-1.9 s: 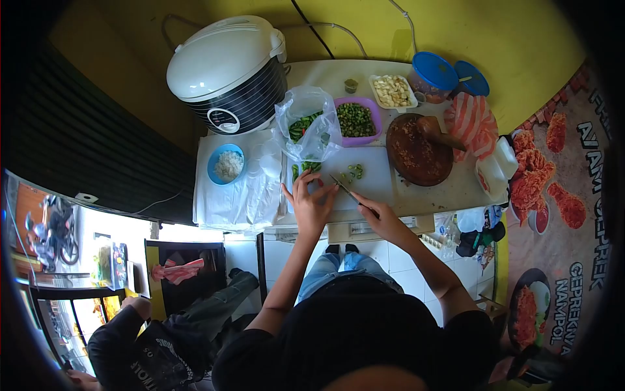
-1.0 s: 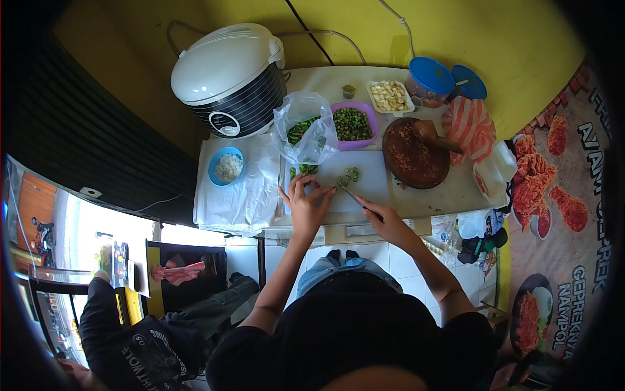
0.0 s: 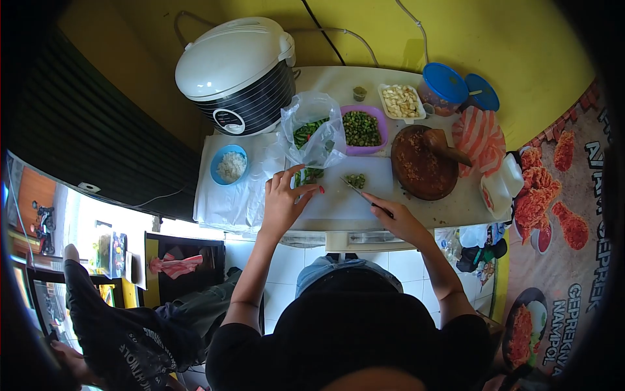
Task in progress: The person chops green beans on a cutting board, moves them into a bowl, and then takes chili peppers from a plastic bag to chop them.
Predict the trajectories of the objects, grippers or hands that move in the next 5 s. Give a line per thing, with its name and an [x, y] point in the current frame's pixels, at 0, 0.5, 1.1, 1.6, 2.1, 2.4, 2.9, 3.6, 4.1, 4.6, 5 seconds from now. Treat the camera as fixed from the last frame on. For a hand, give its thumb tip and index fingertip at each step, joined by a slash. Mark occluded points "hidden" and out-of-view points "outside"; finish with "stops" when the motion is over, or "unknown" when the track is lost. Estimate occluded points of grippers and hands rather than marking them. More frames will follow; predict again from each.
red chili pepper: [321, 190] [344, 191] stops
left hand: [312, 195]/[315, 188] [336, 198]/[336, 191] [340, 196]/[338, 191] stops

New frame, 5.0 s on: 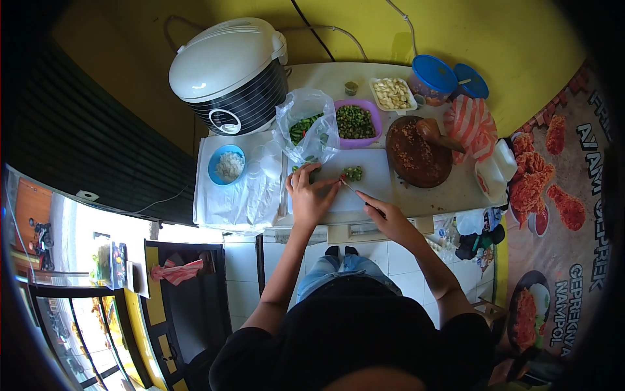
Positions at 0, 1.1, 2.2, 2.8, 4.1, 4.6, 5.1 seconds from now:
small knife with black handle: [362, 198] [361, 199] [364, 198] [362, 200] [362, 189] [353, 184] [353, 190]
left hand: [337, 186]/[333, 182] [337, 187]/[333, 184] [328, 183]/[327, 177] [327, 183]/[326, 176] [292, 182]/[283, 187] [293, 188]/[289, 183] [289, 197]/[287, 190]
right hand: [366, 209]/[358, 190] [365, 211]/[357, 194] [368, 207]/[359, 190] [365, 209]/[357, 191] [367, 202]/[357, 183] [361, 195]/[353, 177] [361, 202]/[354, 184]

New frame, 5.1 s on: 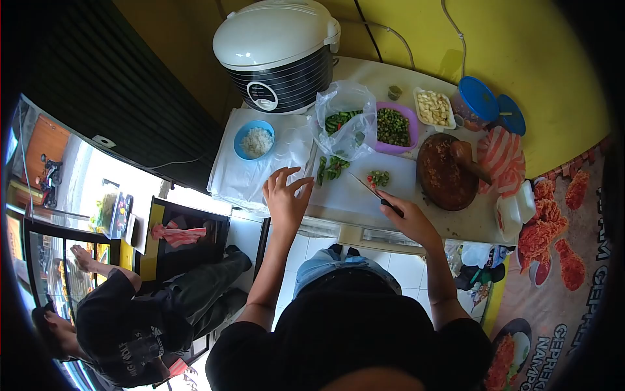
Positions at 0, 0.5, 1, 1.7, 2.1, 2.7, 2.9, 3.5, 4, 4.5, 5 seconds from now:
small knife with black handle: [377, 195] [370, 198] [368, 199] [382, 213] stops
green chili pepper: hidden [320, 175] [316, 176] [360, 193] [363, 189] stops
left hand: [311, 186]/[310, 179] [319, 182]/[317, 175] [311, 179]/[309, 176] [358, 199]/[358, 192] [359, 193]/[355, 188] stops
right hand: [382, 209]/[378, 189] [374, 212]/[371, 197] [371, 213]/[368, 197] [383, 225]/[379, 204] stops

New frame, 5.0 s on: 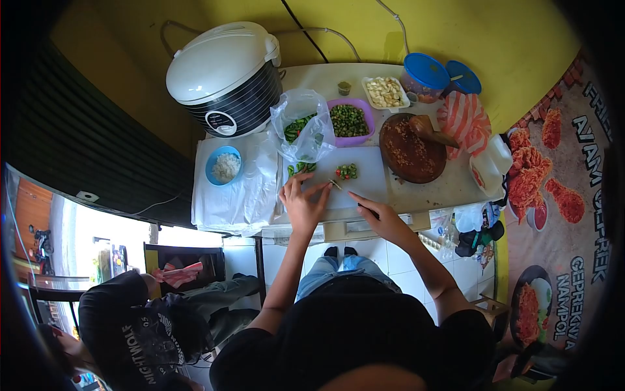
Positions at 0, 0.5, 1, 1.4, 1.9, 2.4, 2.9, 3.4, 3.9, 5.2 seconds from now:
green chili pepper: hidden hidden hidden hidden hidden hidden hidden hidden [314, 181] [332, 181]
left hand: [328, 188]/[324, 184] [326, 188]/[323, 185] [327, 189]/[323, 186] [327, 189]/[323, 186] [327, 190]/[323, 186] [326, 191]/[322, 187] [326, 191]/[322, 187] [332, 185]/[328, 183] [314, 181]/[303, 179] [329, 187]/[326, 183]

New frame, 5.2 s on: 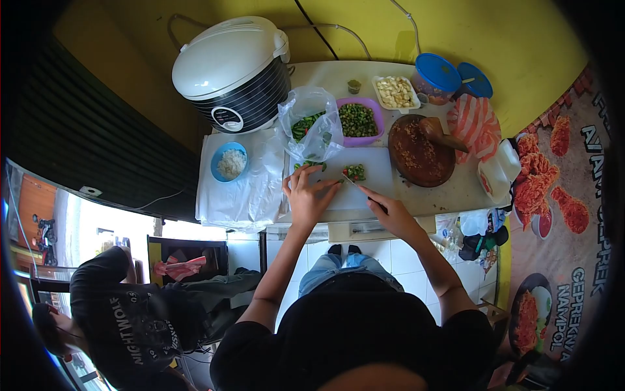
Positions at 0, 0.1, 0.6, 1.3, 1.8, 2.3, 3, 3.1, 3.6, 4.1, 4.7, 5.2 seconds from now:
green chili pepper: hidden hidden hidden hidden hidden hidden hidden hidden hidden [323, 172] [329, 183] [338, 184]
right hand: [368, 203]/[361, 184] [369, 205]/[361, 185] [366, 213]/[357, 193] [362, 209]/[352, 190] [368, 216]/[359, 196] [365, 213]/[358, 195] [362, 214]/[354, 195] [361, 212]/[354, 193] [367, 215]/[360, 196] [364, 211]/[357, 192] [364, 208]/[357, 188] [364, 216]/[358, 196]

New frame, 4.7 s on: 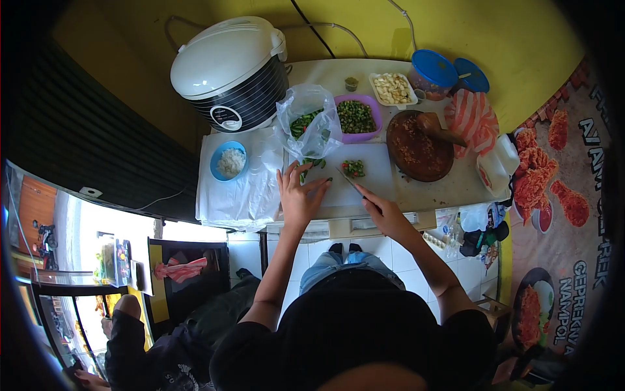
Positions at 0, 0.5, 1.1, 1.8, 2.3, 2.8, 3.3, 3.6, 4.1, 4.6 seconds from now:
small knife with black handle: [361, 193] [361, 199] [359, 197] [365, 209] [358, 204] [393, 201] [364, 204] [364, 202] [364, 200] [360, 192]
green chili pepper: [328, 180] [337, 181] [336, 181] [342, 186] [331, 178] [332, 181] [340, 181] stops
right hand: [364, 203]/[357, 184] [365, 212]/[358, 192] [358, 208]/[352, 189] [369, 223]/[362, 202] [363, 219]/[357, 199] [394, 218]/[393, 199] [367, 218]/[362, 196] [366, 213]/[360, 193] [367, 210]/[360, 193] [362, 201]/[354, 185]

